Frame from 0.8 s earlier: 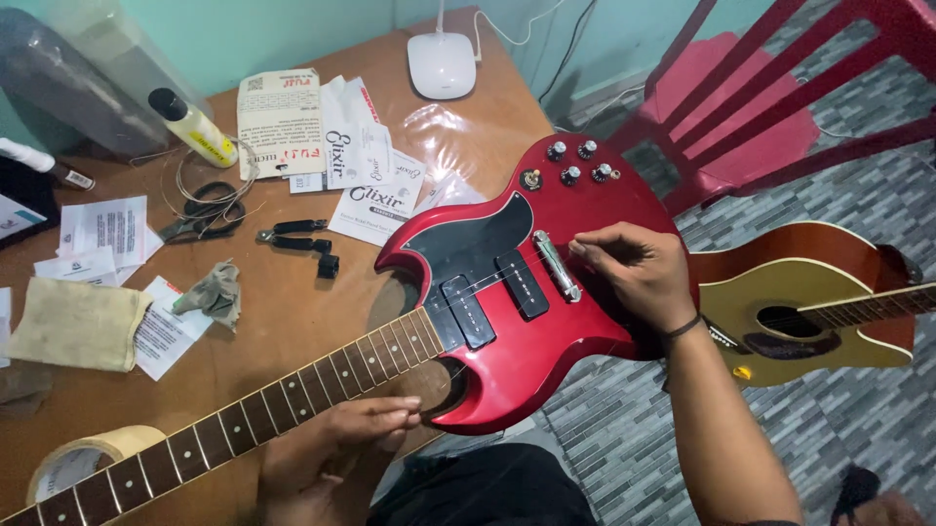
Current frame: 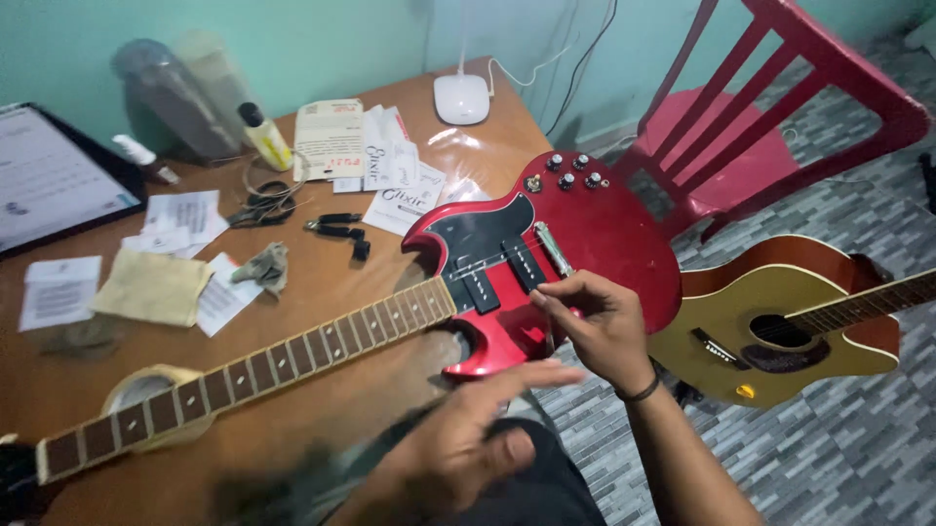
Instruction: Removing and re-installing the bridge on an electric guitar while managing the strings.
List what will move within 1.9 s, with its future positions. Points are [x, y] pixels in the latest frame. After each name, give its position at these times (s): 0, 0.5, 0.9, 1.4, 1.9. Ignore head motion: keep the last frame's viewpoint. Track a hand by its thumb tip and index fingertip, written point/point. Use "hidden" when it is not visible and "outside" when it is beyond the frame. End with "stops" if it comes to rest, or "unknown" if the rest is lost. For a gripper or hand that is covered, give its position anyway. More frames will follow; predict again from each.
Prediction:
thin metal guitar string: [532, 297] [595, 307] [203, 523] [410, 495] outside
left hand: [529, 436]/[576, 373] outside outside outside outside
right hand: [536, 302]/[539, 295] [602, 316]/[605, 319] outside [489, 333]/[472, 385] [614, 388]/[479, 410]

